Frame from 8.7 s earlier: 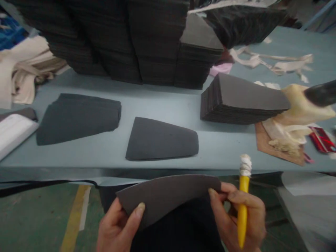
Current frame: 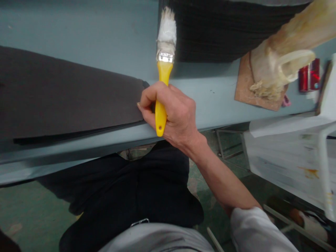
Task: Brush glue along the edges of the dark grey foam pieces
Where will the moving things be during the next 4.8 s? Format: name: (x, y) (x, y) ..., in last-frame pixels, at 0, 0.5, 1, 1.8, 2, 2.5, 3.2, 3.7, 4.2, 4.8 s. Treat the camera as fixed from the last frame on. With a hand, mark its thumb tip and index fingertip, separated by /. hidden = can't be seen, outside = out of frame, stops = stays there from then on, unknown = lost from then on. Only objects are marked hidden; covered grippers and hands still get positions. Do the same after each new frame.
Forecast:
yellow-handled glue brush: (165, 71) (165, 71) (167, 73) (173, 71) (169, 72) (170, 74) (168, 75) (165, 85) (166, 87) (168, 86)
dark grey foam piece: (66, 94) (65, 94) (73, 98) (74, 102) (73, 104) (80, 105) (76, 102) (80, 109) (77, 109) (83, 105)
right hand: (145, 103)/(142, 110) (146, 104)/(142, 111) (148, 108)/(143, 114) (146, 108)/(146, 109) (146, 108)/(145, 109) (147, 110)/(148, 109) (146, 109)/(146, 111) (142, 107)/(141, 110) (142, 102)/(144, 109) (142, 103)/(146, 111)

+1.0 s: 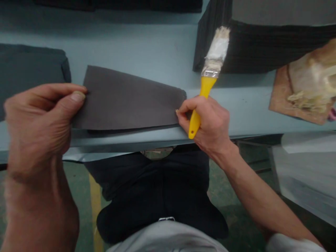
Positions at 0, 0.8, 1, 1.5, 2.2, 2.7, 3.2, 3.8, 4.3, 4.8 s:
yellow-handled glue brush: (208, 83) (215, 81) (212, 82) (211, 83) (210, 84) (205, 92) (204, 94) (205, 93) (151, 89) (159, 93)
dark grey foam piece: (129, 100) (127, 104) (126, 105) (130, 106) (128, 104) (129, 108) (128, 108) (132, 105) (127, 106) (131, 106)
left hand: (84, 94)/(77, 88) (89, 102)/(90, 94) (90, 106)/(91, 98) (93, 110)/(95, 105) (90, 110)/(95, 105) (86, 109)/(94, 108) unknown
right hand: (183, 111)/(180, 116) (180, 111)/(182, 112) (181, 111)/(181, 112) (181, 113)/(183, 112) (180, 112)/(181, 113) (178, 110)/(179, 113) (179, 106)/(180, 112) (179, 106)/(181, 114) (137, 110)/(130, 105) (146, 109)/(139, 103)

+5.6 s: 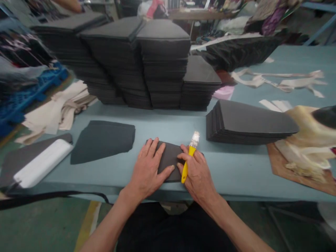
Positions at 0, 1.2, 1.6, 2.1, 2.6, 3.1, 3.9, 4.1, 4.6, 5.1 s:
yellow-handled glue brush: (191, 154) (190, 154) (173, 148) (173, 153) (182, 149) (187, 151) (189, 150) (189, 151) (191, 146) (158, 154)
dark blue-grey fabric piece: (104, 141) (104, 141) (104, 141) (104, 141) (104, 141) (104, 141) (104, 141) (104, 141) (104, 142) (126, 165)
left hand: (170, 166)/(163, 145) (162, 155)/(161, 140) (161, 155)/(162, 142) (160, 157)/(161, 143) (161, 157)/(161, 143) (161, 158)/(161, 143) (117, 149)/(117, 149) (119, 150)/(117, 147) (109, 150)/(110, 149) (133, 172)/(131, 171)
right hand: (180, 162)/(177, 158) (181, 163)/(178, 157) (170, 158)/(160, 152) (167, 162)/(160, 157) (173, 159)/(169, 153) (177, 161)/(175, 155) (178, 161)/(176, 155) (178, 161)/(176, 156) (177, 160)/(177, 154) (141, 161)/(147, 158)

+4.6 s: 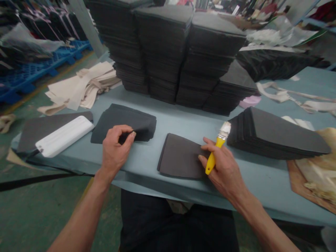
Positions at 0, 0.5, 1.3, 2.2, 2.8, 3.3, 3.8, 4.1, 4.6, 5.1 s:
yellow-handled glue brush: (218, 146) (192, 145) (199, 153) (267, 164) (262, 162) (258, 162) (256, 161) (257, 162) (255, 166) (253, 168)
dark blue-grey fabric piece: (125, 125) (151, 152) (159, 153) (201, 159) (198, 161) (195, 158) stops
left hand: (133, 134)/(132, 134) (158, 160)/(158, 158) (134, 149)/(130, 150) (174, 155)/(172, 150) (175, 158)/(174, 156) (173, 156)/(174, 154) (174, 156)/(173, 153) (173, 153)/(172, 144) (169, 177)/(160, 157) (167, 181)/(162, 158)
right hand: (200, 157)/(200, 150) (172, 150)/(179, 148) (183, 159)/(185, 161) (236, 166)/(245, 170) (232, 165)/(241, 168) (230, 166)/(237, 169) (228, 167)/(234, 168) (228, 167)/(234, 168) (221, 177)/(234, 170) (215, 180)/(232, 171)

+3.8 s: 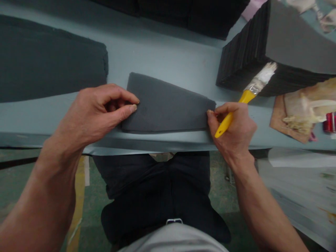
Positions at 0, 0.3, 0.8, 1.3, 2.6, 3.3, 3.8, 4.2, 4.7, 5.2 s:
yellow-handled glue brush: (246, 99) (246, 100) (242, 106) (239, 108) (237, 107) (233, 108) (237, 116) (230, 115) (226, 113) (230, 113)
left hand: (137, 108)/(138, 105) (132, 103)/(134, 91) (133, 137)/(120, 113) (132, 142)/(123, 114) (125, 129)/(125, 110) (126, 130)/(126, 110) unknown
right hand: (210, 113)/(216, 113) (209, 113)/(217, 113) (200, 126)/(215, 116) (193, 130)/(213, 118) (195, 129)/(211, 117) (192, 129)/(205, 120) (201, 129)/(212, 123) (201, 125)/(208, 123) (198, 126)/(206, 123) (199, 127)/(208, 124)

